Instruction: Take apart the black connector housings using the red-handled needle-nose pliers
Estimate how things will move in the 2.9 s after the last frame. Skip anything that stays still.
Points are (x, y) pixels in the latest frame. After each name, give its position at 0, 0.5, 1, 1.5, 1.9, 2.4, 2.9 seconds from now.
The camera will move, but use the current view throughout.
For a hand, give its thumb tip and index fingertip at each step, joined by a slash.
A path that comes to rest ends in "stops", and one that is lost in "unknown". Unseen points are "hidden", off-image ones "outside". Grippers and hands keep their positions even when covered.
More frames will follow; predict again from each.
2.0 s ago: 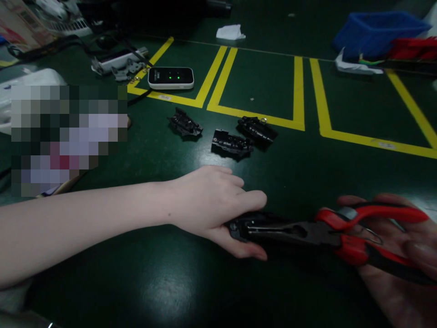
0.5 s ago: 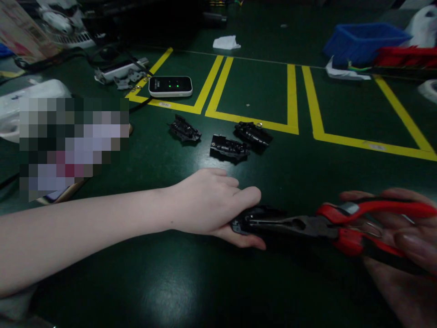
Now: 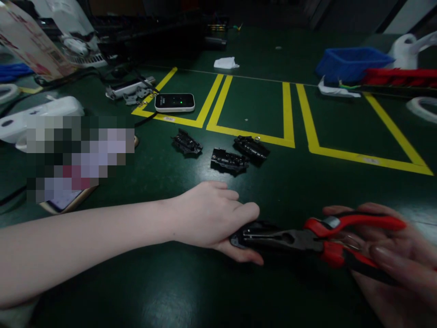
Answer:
left hand: (265, 265)/(239, 221) (271, 272)/(238, 222) (275, 271)/(239, 221) (274, 269)/(240, 221) (267, 267)/(240, 222) stops
right hand: (362, 239)/(353, 212) (366, 233)/(352, 204) (361, 238)/(348, 207) (363, 238)/(347, 204) (372, 230)/(352, 202) (368, 230)/(351, 203) (364, 234)/(352, 205)

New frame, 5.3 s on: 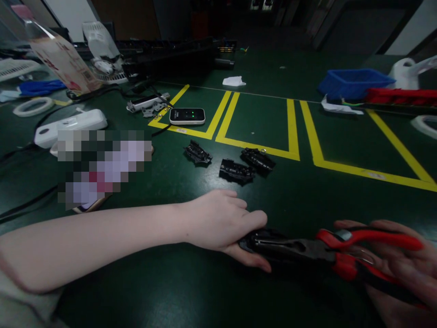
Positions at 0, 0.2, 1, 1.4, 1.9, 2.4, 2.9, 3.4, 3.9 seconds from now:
red-handled needle-nose pliers: hidden hidden (333, 256) (339, 256) (340, 259) (345, 255) (344, 258) (349, 258) (346, 262)
left hand: (272, 274)/(248, 227) (274, 277)/(248, 229) (275, 274)/(245, 231) (278, 274)/(246, 230) (275, 266)/(245, 227) (276, 262)/(245, 226) (278, 264)/(245, 226) (277, 265)/(245, 227) (275, 266)/(244, 228)

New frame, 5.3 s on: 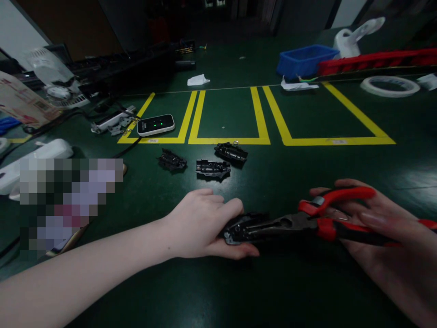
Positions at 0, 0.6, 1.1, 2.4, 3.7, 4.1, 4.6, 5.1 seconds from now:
red-handled needle-nose pliers: (317, 220) (311, 222) (308, 222) (309, 223) (312, 221) (308, 221) (309, 227) (313, 221)
right hand: (350, 206)/(334, 183) (343, 211)/(326, 187) (337, 205)/(326, 190) (340, 215)/(325, 192) (351, 204)/(334, 184) (344, 208)/(326, 187) (342, 208)/(327, 188) (349, 207)/(330, 184)

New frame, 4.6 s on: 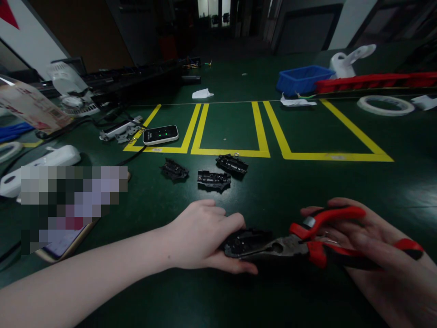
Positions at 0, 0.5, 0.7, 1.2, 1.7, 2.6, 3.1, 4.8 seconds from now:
red-handled needle-nose pliers: (307, 243) (312, 237) (308, 238) (304, 239) (309, 235) (308, 235) (304, 240) (332, 240)
right hand: (338, 226)/(325, 204) (346, 225)/(328, 200) (341, 226)/(326, 203) (337, 227)/(324, 204) (347, 223)/(330, 204) (350, 218)/(330, 200) (346, 231)/(330, 205) (417, 265)/(374, 164)

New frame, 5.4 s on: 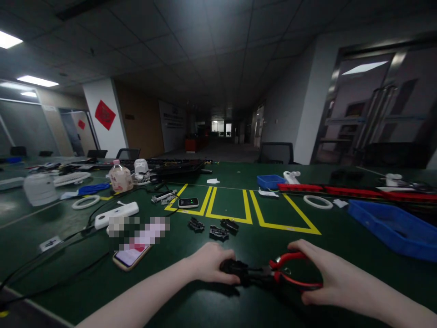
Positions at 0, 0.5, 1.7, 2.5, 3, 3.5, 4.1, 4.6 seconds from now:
red-handled needle-nose pliers: (275, 272) (286, 275) hidden hidden (266, 274) (265, 274) (264, 280) (262, 279)
black connector housing: (234, 269) (231, 270) (222, 274) (220, 259) (222, 263) (233, 273) (236, 282) (236, 283)
left hand: (238, 283)/(229, 266) (232, 287)/(226, 266) (220, 277)/(223, 263) (220, 262)/(220, 252) (224, 270)/(227, 260) (238, 282)/(243, 275) (251, 304)/(238, 283) (252, 306)/(230, 286)
right hand: (306, 295)/(285, 247) (312, 289)/(278, 258) unknown

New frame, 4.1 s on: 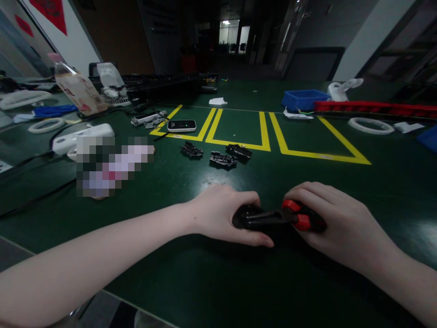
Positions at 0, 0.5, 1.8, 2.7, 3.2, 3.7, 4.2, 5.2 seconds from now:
left hand: (274, 247)/(252, 218) (275, 249)/(241, 221) (275, 249)/(242, 218) (275, 249)/(241, 221) (274, 248)/(241, 220) (271, 245)/(242, 217) stops

